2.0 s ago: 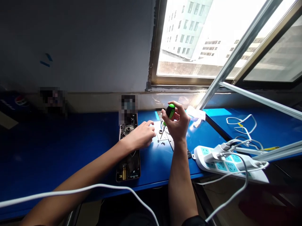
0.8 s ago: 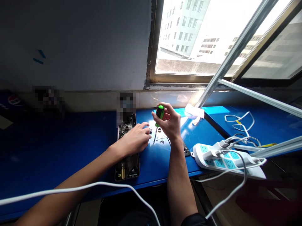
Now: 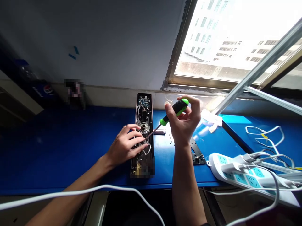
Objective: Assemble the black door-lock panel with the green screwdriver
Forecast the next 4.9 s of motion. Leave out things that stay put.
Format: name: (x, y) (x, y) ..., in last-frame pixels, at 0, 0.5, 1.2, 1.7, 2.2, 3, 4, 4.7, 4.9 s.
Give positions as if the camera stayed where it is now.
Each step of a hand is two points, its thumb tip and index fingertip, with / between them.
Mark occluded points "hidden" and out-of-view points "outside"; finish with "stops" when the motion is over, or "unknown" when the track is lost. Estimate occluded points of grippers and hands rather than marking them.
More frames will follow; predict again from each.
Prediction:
green and black screwdriver: (171, 114) (169, 113) (162, 108) (144, 109) (135, 114) (136, 117) (132, 119) (130, 117) (133, 118)
left hand: (146, 144)/(146, 141) (142, 143)/(144, 142) (138, 137)/(139, 136) (140, 140)/(139, 134) (131, 135)/(138, 132) (131, 134)/(138, 131) (131, 134)/(138, 134) stops
right hand: (166, 104)/(178, 102) (165, 103)/(177, 102) (158, 103)/(171, 90) (141, 117)/(146, 90) (138, 115)/(130, 96) (133, 114)/(128, 102) (132, 117)/(120, 102) (131, 120)/(116, 101) (127, 123)/(123, 104)

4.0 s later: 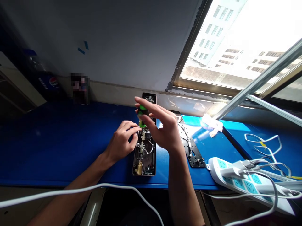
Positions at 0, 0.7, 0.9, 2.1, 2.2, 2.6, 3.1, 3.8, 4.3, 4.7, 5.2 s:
green and black screwdriver: (143, 117) (141, 115) (141, 116) (183, 119) (185, 118) (184, 117) (180, 117) (167, 116) (166, 116) (167, 117) (169, 119)
left hand: (135, 132)/(142, 133) (136, 133)/(142, 132) (136, 133)/(141, 132) (159, 141)/(164, 136) (159, 144)/(162, 138) (156, 143)/(157, 143) (157, 143)/(157, 135) (153, 140)/(154, 133) stops
right hand: (142, 115)/(132, 100) (140, 118)/(129, 98) (135, 120)/(134, 101) (178, 120)/(186, 103) (179, 118)/(189, 100) (177, 117)/(191, 98) (171, 121)/(184, 99) (159, 120)/(167, 100) (170, 114)/(166, 97) (171, 114)/(167, 101) (170, 115)/(168, 103)

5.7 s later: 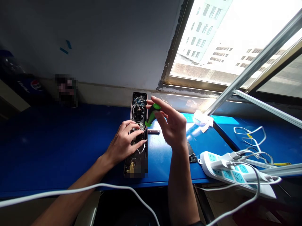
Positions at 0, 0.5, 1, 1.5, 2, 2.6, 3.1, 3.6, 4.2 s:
green and black screwdriver: (152, 116) (152, 117) (152, 115) (168, 118) (166, 117) (170, 113) (174, 113) (172, 113) (163, 108)
left hand: (144, 140)/(145, 132) (144, 139)/(144, 132) (144, 139)/(145, 131) (152, 152)/(153, 138) (149, 147)/(152, 137) (144, 140)/(146, 140) (144, 139)/(145, 139) (144, 138)/(142, 138) (139, 132)/(137, 133)
right hand: (156, 113)/(151, 97) (148, 115)/(148, 103) (146, 119)/(147, 100) (165, 122)/(164, 108) (162, 119)/(167, 103) (165, 112)/(179, 95) (171, 112)/(189, 95) (169, 110)/(186, 96) (159, 113)/(178, 87)

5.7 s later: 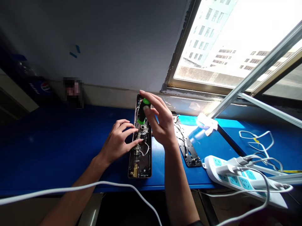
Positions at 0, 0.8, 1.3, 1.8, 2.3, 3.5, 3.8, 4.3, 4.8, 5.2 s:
green and black screwdriver: (143, 112) (146, 112) (147, 114) (146, 113) (144, 114) (153, 112) (173, 112) (164, 142) stops
left hand: (141, 139)/(139, 131) (140, 138)/(139, 130) (140, 138)/(139, 131) (141, 138)/(139, 130) (140, 138)/(139, 130) (142, 138)/(139, 127) (143, 132)/(144, 127) (157, 126)/(158, 126) (161, 132)/(159, 135) (163, 134)/(161, 137)
right hand: (144, 111)/(139, 94) (148, 108)/(141, 91) (141, 112)/(142, 99) (151, 109)/(141, 94) (144, 111)/(138, 95) (151, 112)/(156, 93) (170, 112)/(176, 106) (162, 140)/(164, 136) (169, 126)/(169, 128) (168, 132)/(169, 131)

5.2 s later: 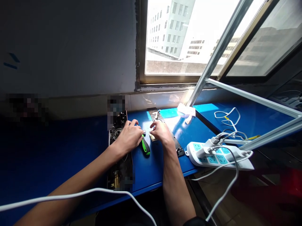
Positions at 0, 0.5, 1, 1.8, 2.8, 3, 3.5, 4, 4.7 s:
small square metal plate with round hole: (153, 136) (152, 135) (151, 133) (117, 136) hidden hidden (119, 138) stops
short white connector cable: (157, 116) (157, 116) (157, 116) (157, 116) (157, 116) (157, 122) (139, 108) (139, 122) (141, 120)
left hand: (143, 135)/(142, 138) (142, 135)/(143, 137) (141, 134)/(142, 133) (106, 127)/(114, 122) (139, 131)/(143, 130) (145, 131)/(148, 131) (132, 115)/(135, 106) (120, 106)/(121, 107) (116, 107)/(118, 100)
right hand: (149, 131)/(151, 129) (153, 131)/(150, 124) (152, 129)/(149, 123) (118, 136)/(114, 129) (149, 125)/(150, 122) (154, 129)/(154, 126) (143, 115)/(138, 112) (124, 114)/(120, 112) (126, 108)/(119, 108)

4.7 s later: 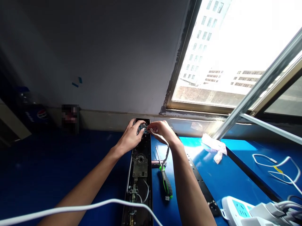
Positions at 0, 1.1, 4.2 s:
short white connector cable: (168, 149) (161, 150) (150, 143)
left hand: (143, 129)/(145, 122) (143, 132)/(143, 122) (146, 134)/(145, 121)

